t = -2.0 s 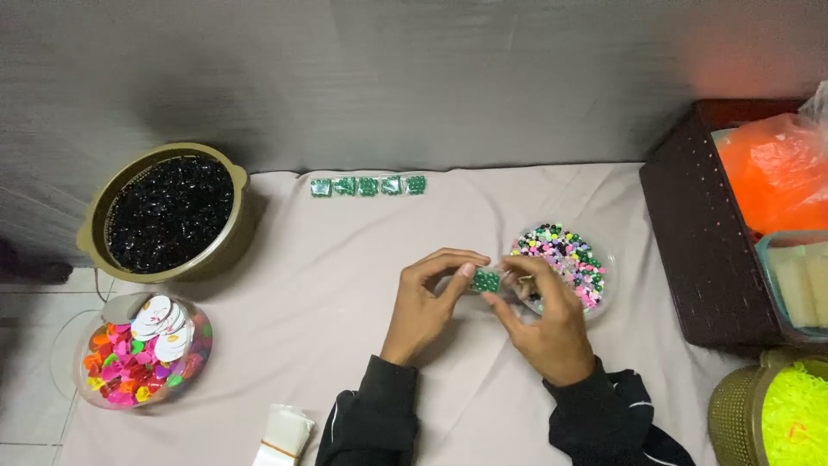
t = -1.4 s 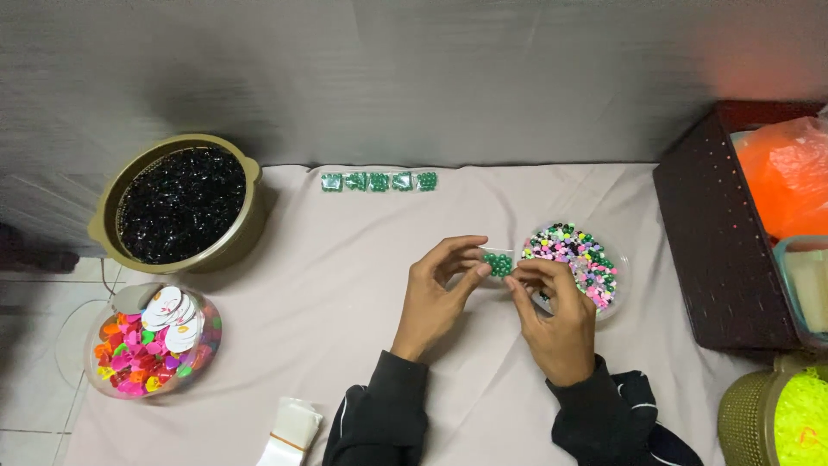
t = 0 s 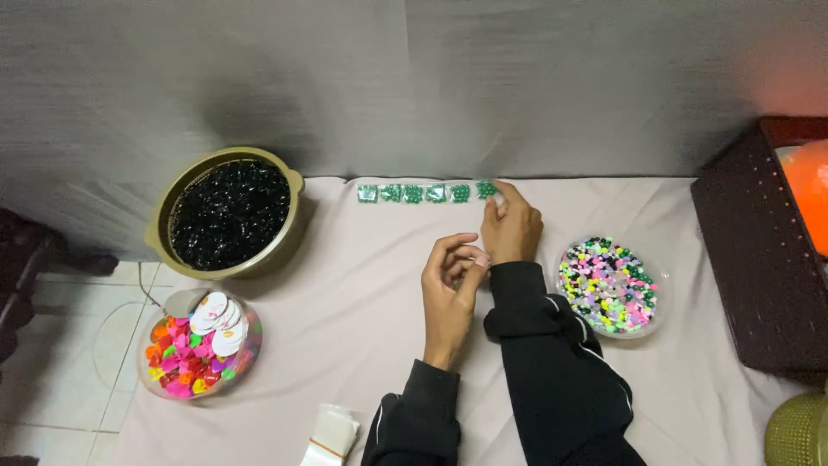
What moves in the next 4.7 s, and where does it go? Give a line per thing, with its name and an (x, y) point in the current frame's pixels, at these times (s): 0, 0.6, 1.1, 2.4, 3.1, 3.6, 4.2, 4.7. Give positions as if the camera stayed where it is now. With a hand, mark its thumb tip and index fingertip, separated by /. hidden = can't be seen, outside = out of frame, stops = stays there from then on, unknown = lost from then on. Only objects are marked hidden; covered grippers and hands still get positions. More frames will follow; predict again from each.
small clear plastic bag: hidden hidden hidden (326, 380) (533, 291) (540, 281) stops
left hand: (484, 258)/(475, 237) (445, 248)/(451, 239) (472, 261)/(476, 251) (321, 371)/(318, 382) (527, 280)/(520, 263) (532, 272)/(538, 254) (537, 273)/(549, 266) (527, 268)/(538, 270)
right hand: (494, 200)/(494, 186) (492, 182)/(480, 162) (689, 266)/(687, 250) (664, 260)/(649, 247) (546, 285)/(539, 276) (556, 268)/(557, 280) (550, 280)/(557, 285) (675, 283)/(670, 270)

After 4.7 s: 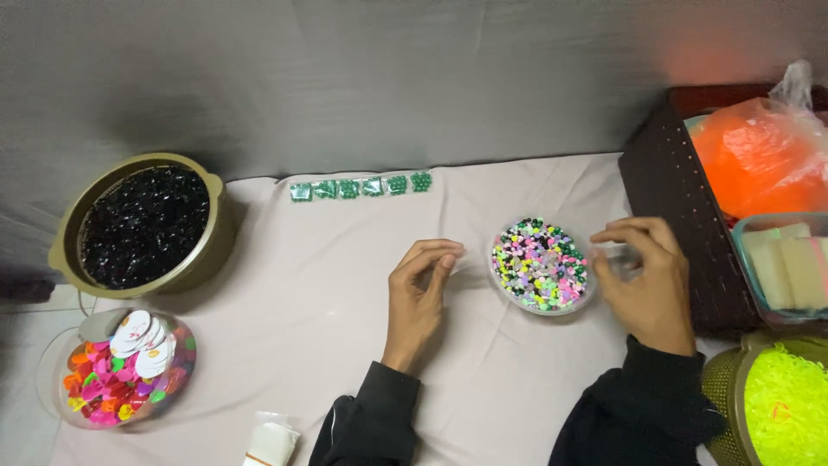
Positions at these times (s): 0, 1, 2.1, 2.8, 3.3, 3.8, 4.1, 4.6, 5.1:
small clear plastic bag: (463, 265) (472, 272) (469, 269) (474, 270) (474, 273) (476, 273) (478, 275) stops
left hand: (451, 254)/(465, 255) (466, 263)/(474, 262) (466, 264)/(470, 263) (471, 266)/(475, 265) (472, 268)/(474, 268) (472, 269)/(474, 267) (474, 270)/(477, 266) (484, 275)/(485, 269) (481, 272)/(482, 268)
right hand: (600, 255)/(594, 243) (574, 239)/(576, 230) (571, 278)/(570, 265) (582, 263)/(574, 250) (571, 277)/(568, 264) (564, 268)/(567, 261) (566, 244)/(565, 228) (511, 266)/(498, 252) (565, 263)/(563, 247)

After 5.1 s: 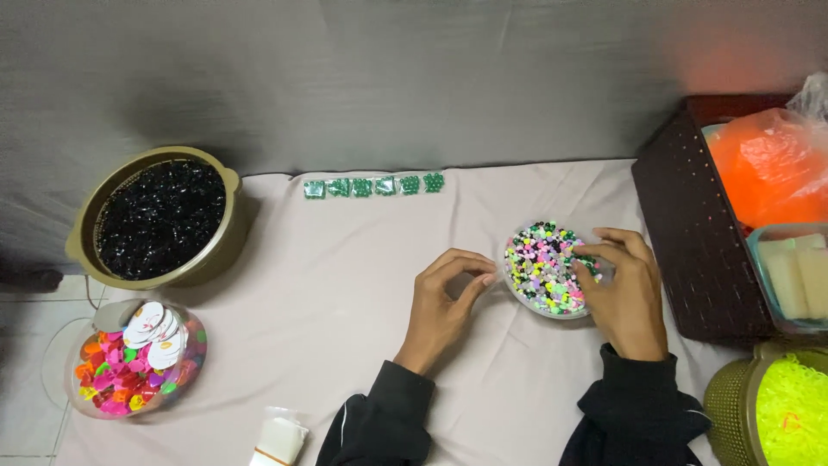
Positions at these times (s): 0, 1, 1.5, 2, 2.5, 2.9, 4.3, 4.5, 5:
right hand: (578, 267)/(576, 251) (527, 269)/(523, 257) (576, 268)/(569, 253) (572, 250)/(572, 244) (587, 256)/(581, 248) (587, 277)/(579, 268) (588, 254)/(578, 245) (580, 266)/(573, 251) (589, 270)/(584, 253)

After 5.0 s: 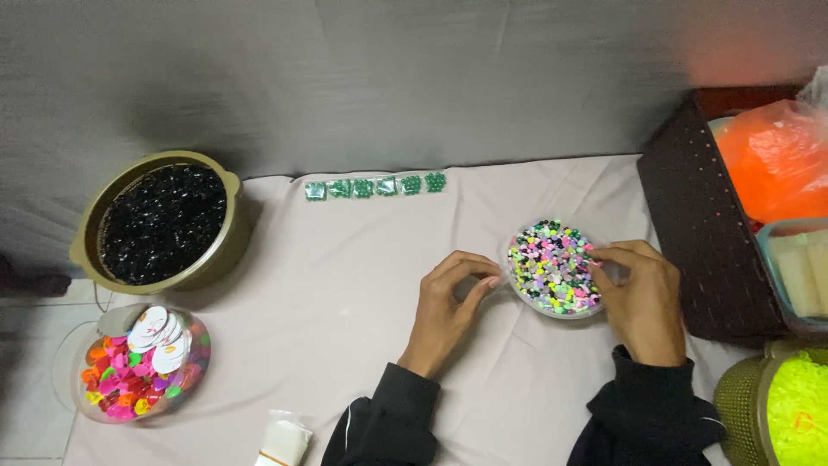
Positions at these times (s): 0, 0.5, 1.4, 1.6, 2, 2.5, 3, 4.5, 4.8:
right hand: (593, 269)/(588, 252) (584, 262)/(580, 250) (606, 254)/(595, 239) (598, 265)/(587, 245) (594, 265)/(588, 254) (597, 265)/(591, 253) (548, 262)/(541, 250) (527, 269)/(525, 256) (525, 268)/(519, 263)

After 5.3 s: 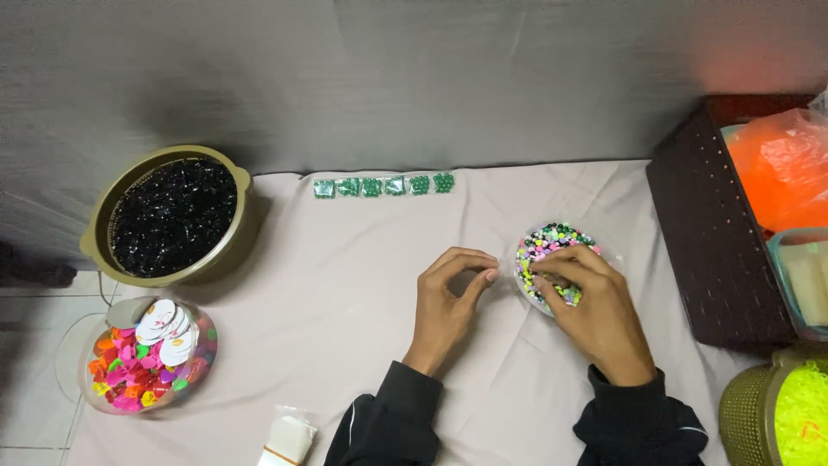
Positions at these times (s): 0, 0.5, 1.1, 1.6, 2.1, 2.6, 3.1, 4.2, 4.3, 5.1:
left hand: (498, 268)/(498, 265) (498, 268)/(497, 265) (499, 270)/(497, 266) (511, 276)/(511, 270) (507, 272)/(506, 269) (513, 280)/(513, 274) (505, 273)/(505, 269) stops
right hand: (539, 283)/(529, 269) (545, 291)/(533, 277) (553, 272)/(547, 260) (568, 253)/(557, 243) (555, 289)/(547, 275) (538, 277)/(532, 261) (559, 293)/(552, 283) (541, 275)/(526, 255) (538, 278)/(520, 253) (544, 297)/(540, 289)

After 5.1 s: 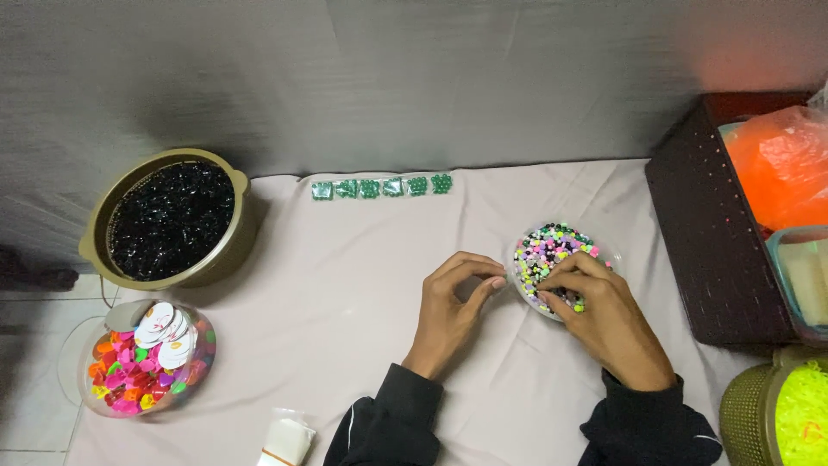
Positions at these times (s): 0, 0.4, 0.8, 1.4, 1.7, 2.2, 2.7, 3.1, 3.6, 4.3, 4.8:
right hand: (542, 298)/(538, 291) (556, 287)/(546, 274) (545, 302)/(538, 289) (539, 277)/(532, 261) (558, 292)/(549, 278) (552, 281)/(548, 268) (564, 274)/(552, 261) (556, 292)/(548, 278) (560, 288)/(552, 278) (556, 266)/(549, 254) (555, 287)/(548, 276)

